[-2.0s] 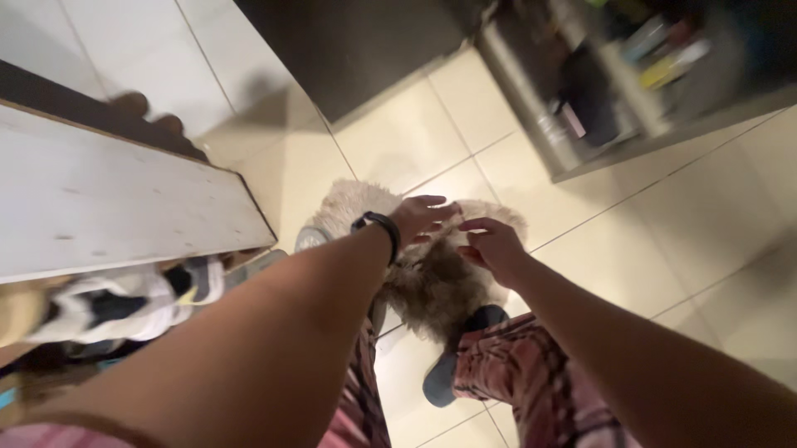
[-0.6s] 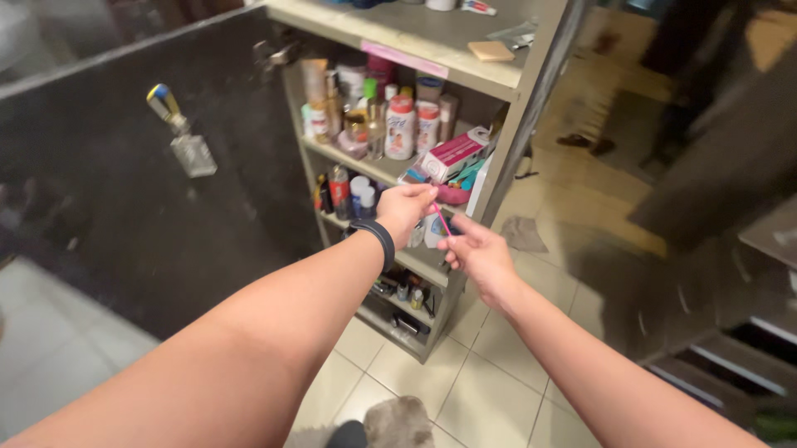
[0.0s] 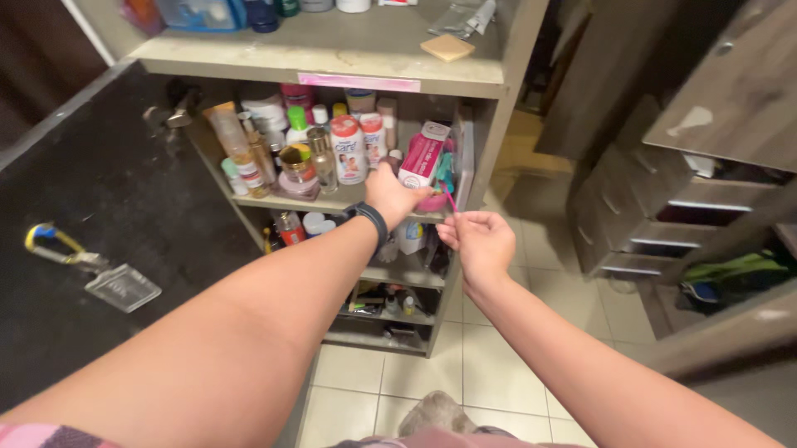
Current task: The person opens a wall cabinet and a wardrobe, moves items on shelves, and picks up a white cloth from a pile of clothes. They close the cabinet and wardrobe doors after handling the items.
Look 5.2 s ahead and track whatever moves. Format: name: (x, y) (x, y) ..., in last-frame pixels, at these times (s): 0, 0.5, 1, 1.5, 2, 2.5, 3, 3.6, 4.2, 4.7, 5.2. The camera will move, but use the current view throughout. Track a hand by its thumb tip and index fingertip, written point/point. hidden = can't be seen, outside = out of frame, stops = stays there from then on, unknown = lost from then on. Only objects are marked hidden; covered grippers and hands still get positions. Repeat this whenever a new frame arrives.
pink and white carton: (423, 154) (436, 141) (440, 154) (439, 154) (426, 159) (430, 163) (430, 163) (430, 163) (430, 163) hidden hidden
black cabinet door: (124, 243) (124, 243) (124, 243) (124, 243) (124, 243) (124, 243) (124, 243) outside outside (378, 270) (340, 225)
left hand: (429, 184)/(398, 167) (434, 137)/(427, 145) (424, 152)/(420, 149) (416, 176)/(418, 166) (414, 184)/(402, 160) (331, 236)/(317, 219) (198, 395)/(183, 390) outside (414, 418)/outside (512, 266)/(484, 250) (502, 241)/(485, 186)
right hand: (461, 213)/(462, 216) (444, 197)/(447, 200) (435, 183)/(434, 185) (441, 182)/(433, 194) (448, 209)/(443, 203) (403, 230)/(395, 220) (330, 273)/(322, 267) (375, 324)/(363, 316) (479, 365)/(462, 350) (521, 275)/(505, 253) (505, 239)/(495, 206)

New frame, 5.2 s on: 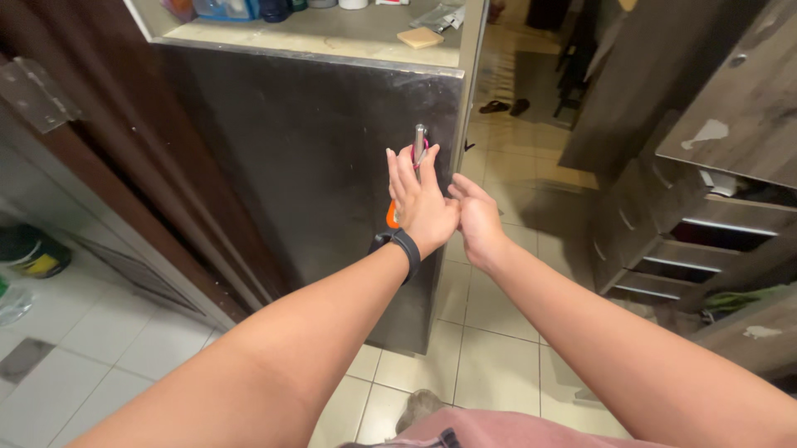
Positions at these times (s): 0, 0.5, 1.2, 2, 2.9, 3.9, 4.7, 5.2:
black cabinet door: (318, 180) (309, 173) (341, 199) (341, 199) hidden hidden hidden hidden
left hand: (448, 200)/(432, 148) (450, 214)/(442, 155) (589, 258)/(606, 199) (740, 231)/(770, 206) (772, 150)/outside outside outside outside
right hand: (459, 204)/(457, 177) (463, 216)/(468, 190) (662, 265)/(690, 255) (766, 265)/(793, 248) outside outside outside outside

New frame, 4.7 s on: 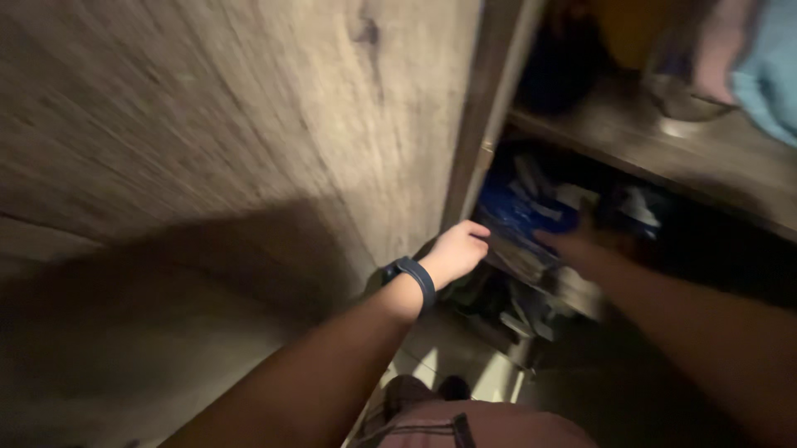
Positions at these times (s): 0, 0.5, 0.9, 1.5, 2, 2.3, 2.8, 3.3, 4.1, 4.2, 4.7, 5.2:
blue Sure-Guard pack: (526, 214) (534, 232) (566, 256) (580, 290) (626, 296) (721, 248) outside outside outside outside outside outside
left hand: (482, 248)/(484, 236) (474, 257)/(480, 248) (490, 261)/(493, 250) (561, 428)/(519, 300) outside/(524, 357) outside/(618, 336) outside (781, 169)/(786, 62) (543, 259)/(552, 204) (532, 270)/(541, 217) (514, 259)/(521, 227) (539, 224)/(540, 201)
right hand: (538, 234)/(574, 212) (558, 251)/(570, 255) (602, 262)/(609, 257) (640, 301)/(645, 302) (690, 394)/(695, 409) outside unknown

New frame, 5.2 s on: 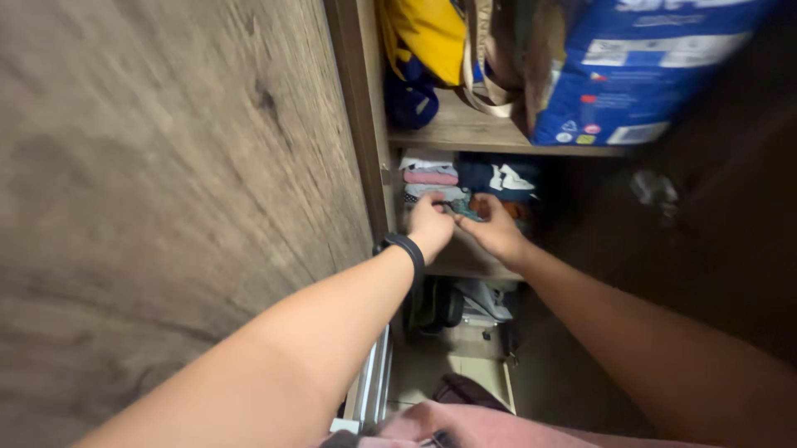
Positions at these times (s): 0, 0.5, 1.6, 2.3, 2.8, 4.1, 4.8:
bundle of white clothes: hidden hidden (445, 181) (529, 249) (556, 320) outside hidden
left hand: (448, 212)/(441, 195) (436, 197)/(435, 193) (439, 199)/(425, 200) (467, 266)/(489, 291) (455, 341)/(478, 333) unknown
right hand: (457, 216)/(475, 196) (449, 169)/(462, 152) (458, 191)/(456, 172) (530, 265)/(519, 250) (554, 342)/(530, 322) outside unknown

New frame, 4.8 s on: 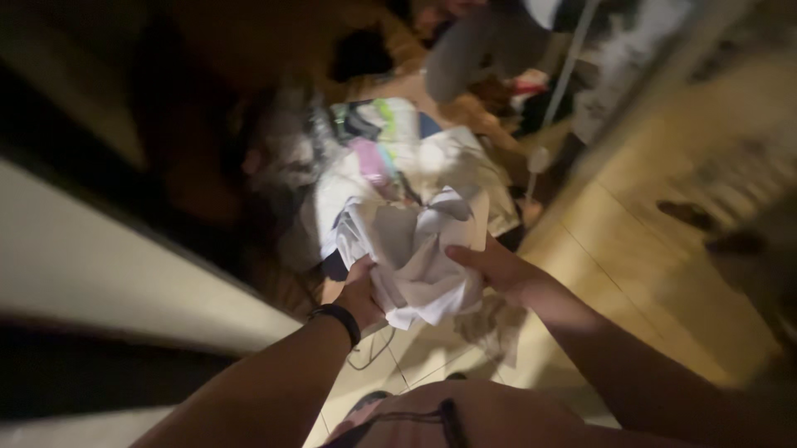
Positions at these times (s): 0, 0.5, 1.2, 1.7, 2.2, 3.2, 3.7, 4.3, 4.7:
bundle of white clothes: (413, 255) (381, 202) (369, 144) (401, 188) (422, 232) (416, 210) (417, 207) (422, 153) (422, 153)
left hand: (379, 254)/(403, 255) (340, 203)/(359, 198) (354, 178)/(356, 189) (389, 216)/(371, 225) (406, 239)/(390, 219) (379, 209)/(396, 208) (408, 246)/(406, 252) (400, 284)/(403, 275) (476, 269)/(475, 273)
right hand: (446, 247)/(434, 225) (395, 222)/(392, 177) (379, 213)/(391, 164) (422, 235)/(431, 202) (422, 266)/(423, 235) (407, 291)/(402, 263) (433, 221)/(420, 229) (464, 252)/(460, 259) (580, 286)/(566, 279)

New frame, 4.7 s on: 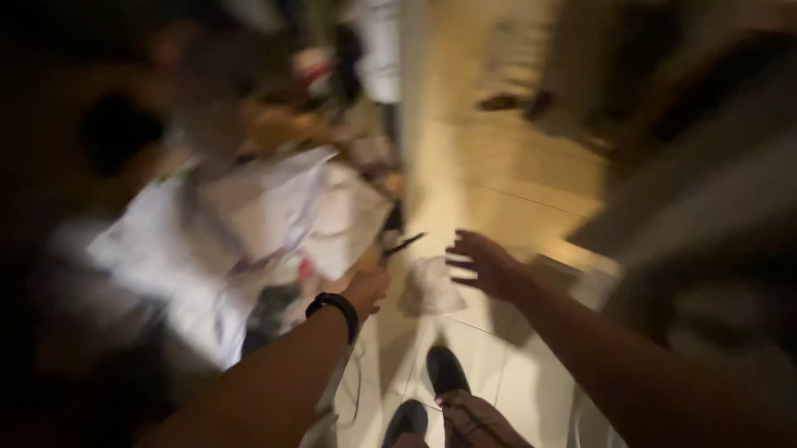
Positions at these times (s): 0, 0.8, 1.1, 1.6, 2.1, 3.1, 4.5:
left hand: (381, 276)/(383, 278) (655, 434)/(664, 419) outside outside outside unknown
right hand: (469, 236)/(455, 234) outside outside outside outside outside unknown

